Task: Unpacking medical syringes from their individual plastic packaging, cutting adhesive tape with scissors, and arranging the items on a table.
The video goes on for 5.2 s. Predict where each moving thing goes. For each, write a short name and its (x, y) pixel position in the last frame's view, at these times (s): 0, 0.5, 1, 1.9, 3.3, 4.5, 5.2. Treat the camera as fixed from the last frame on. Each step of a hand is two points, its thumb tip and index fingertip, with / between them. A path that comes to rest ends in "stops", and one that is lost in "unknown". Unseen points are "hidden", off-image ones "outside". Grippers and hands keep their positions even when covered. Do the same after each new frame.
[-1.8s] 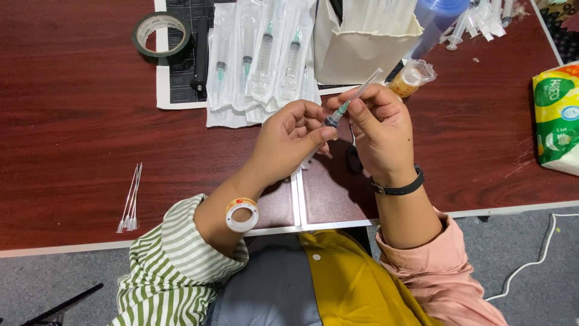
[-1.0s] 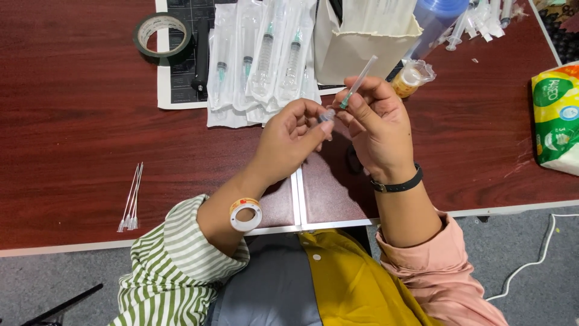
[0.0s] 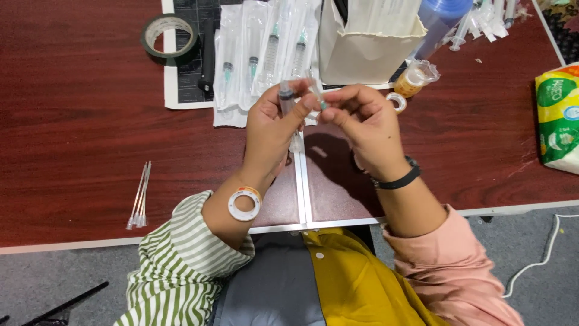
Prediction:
clear plastic syringe: (291, 116) (272, 109) (272, 104) (298, 110) (324, 131) stops
capped needle with green hub: (318, 92) outside hidden hidden hidden hidden hidden
clear tape roll with white and orange core: (244, 204) (235, 203) (233, 202) (240, 202) (286, 166) (303, 178) (327, 167)
left hand: (312, 94)/(305, 84) (289, 84)/(286, 78) (288, 82)/(285, 76) (308, 101)/(289, 63) (333, 61)/(340, 29) (331, 45)/(339, 32) (346, 184)/(345, 126)
right hand: (320, 110)/(325, 94) outside outside/(370, 3) (307, 133)/(311, 108) (309, 150)/(317, 136) (308, 163)/(313, 160) (336, 156)/(337, 153)

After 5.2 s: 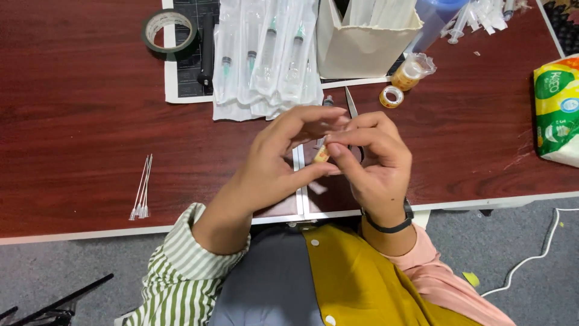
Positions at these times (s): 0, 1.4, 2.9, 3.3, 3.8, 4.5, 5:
clear tape roll with white and orange core: (323, 154) (319, 152) (301, 166) (299, 161) (279, 144) (277, 143) (292, 153)
black-handled scissors: (353, 110) (353, 110) (353, 110) (358, 139) (374, 137) (357, 137) (352, 117)
left hand: (341, 170)/(340, 113) (324, 160)/(318, 121) (323, 162)/(323, 124) (318, 166)/(311, 115) (301, 158)/(290, 103) (295, 160)/(288, 106) (306, 171)/(299, 112)
right hand: (332, 143)/(332, 140) (330, 130)/(331, 127) (343, 126)/(352, 99) (361, 160)/(372, 145) (395, 160)/(397, 156) (371, 160)/(366, 144) (326, 158)/(331, 145)

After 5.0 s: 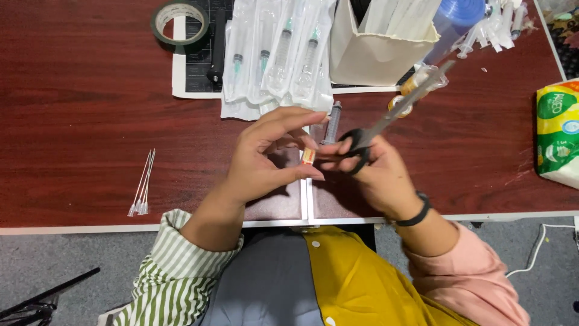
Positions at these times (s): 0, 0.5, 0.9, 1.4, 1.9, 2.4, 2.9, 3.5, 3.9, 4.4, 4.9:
clear tape roll with white and orange core: (308, 158) (311, 166) (304, 159) (304, 158) (302, 165) (302, 169) (309, 178) (308, 183) (305, 147) (314, 141) (313, 137)
black-handled scissors: (378, 127) (358, 126) (394, 148) (364, 155) (360, 155) (388, 141) (405, 159) stops
left hand: (321, 178)/(319, 116) (330, 175)/(327, 124) (323, 169)/(317, 119) (325, 169)/(320, 119) (325, 169)/(320, 117) (325, 175)/(319, 118) (332, 189)/(339, 139) (339, 195)/(352, 145) (328, 130)/(325, 86) (336, 123)/(339, 85) (324, 119)/(345, 92)
right hand: (338, 164)/(343, 151) (315, 170)/(315, 154) (388, 182)/(391, 159) (390, 182)/(408, 175) (388, 177)/(395, 177) (401, 162)/(422, 152) (380, 142)/(373, 125) (397, 129)/(394, 126) (325, 172)/(327, 169) (320, 159)/(337, 145) (314, 156)/(340, 143)

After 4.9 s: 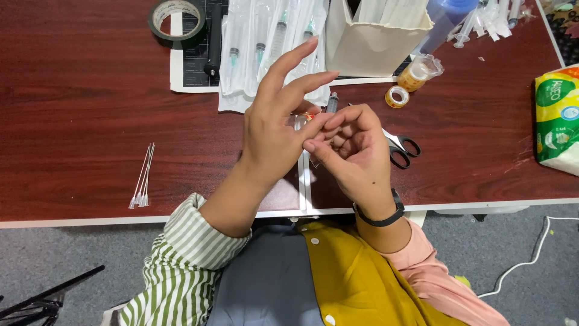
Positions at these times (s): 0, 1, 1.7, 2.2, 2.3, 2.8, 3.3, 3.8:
clear tape roll with white and orange core: (307, 124) (320, 144) (334, 140) (335, 139) (335, 139) (331, 146) stops
left hand: (317, 106)/(336, 77) (335, 135)/(316, 78) (342, 156)/(329, 93) (347, 152)/(342, 99) (345, 152)/(343, 96) (342, 155)/(342, 98) (340, 153)/(343, 100) (340, 158)/(341, 99)
right hand: (309, 144)/(334, 130) (328, 137)/(340, 118) (359, 130)/(354, 116) (346, 123)/(348, 123) (348, 121)/(349, 121) (356, 126)/(357, 117) (333, 133)/(338, 128) (341, 130)/(345, 129)

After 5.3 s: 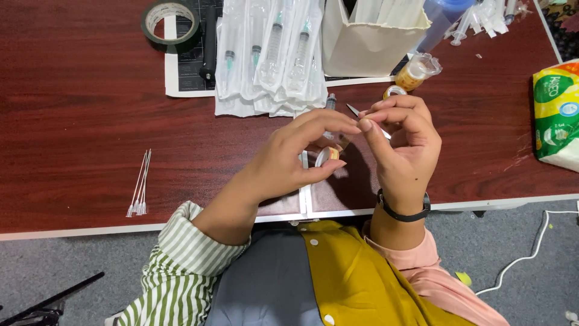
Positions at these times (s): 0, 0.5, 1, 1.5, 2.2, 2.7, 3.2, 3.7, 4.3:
black-handled scissors: (384, 133) (384, 133) (386, 140) (408, 112) (454, 108) (450, 119) (454, 134) (462, 143) (463, 143)
left hand: (346, 162)/(355, 129) (336, 157)/(351, 126) (338, 157)/(346, 120) (336, 155)/(345, 120) (341, 165)/(355, 135) (344, 166)/(356, 133) (342, 167)/(343, 108) (346, 172)/(333, 91) (346, 176)/(334, 95)
right hand: (365, 119)/(372, 117) (410, 120)/(421, 113) (400, 160)/(408, 153) (393, 155)/(393, 148) (366, 125)/(395, 118) (363, 124)/(400, 120) (366, 118)/(403, 119) (371, 117)/(406, 121) (374, 116)/(410, 120)

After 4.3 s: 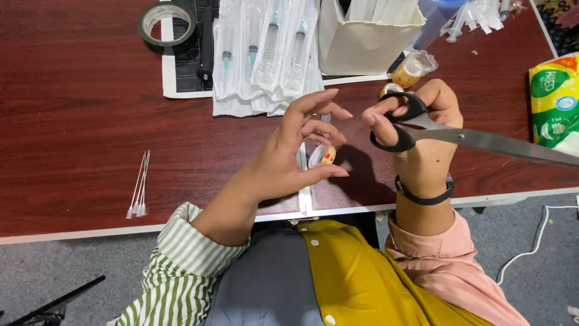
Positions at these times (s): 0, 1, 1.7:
clear tape roll with white and orange core: (323, 158) (318, 156) (302, 139)
black-handled scissors: (459, 137) (449, 111) (371, 142)
left hand: (344, 174)/(331, 93) (342, 170)/(350, 125) (330, 158)/(321, 99)
right hand: (371, 114)/(407, 117) (364, 113)/(396, 105) (388, 178)/(401, 145)

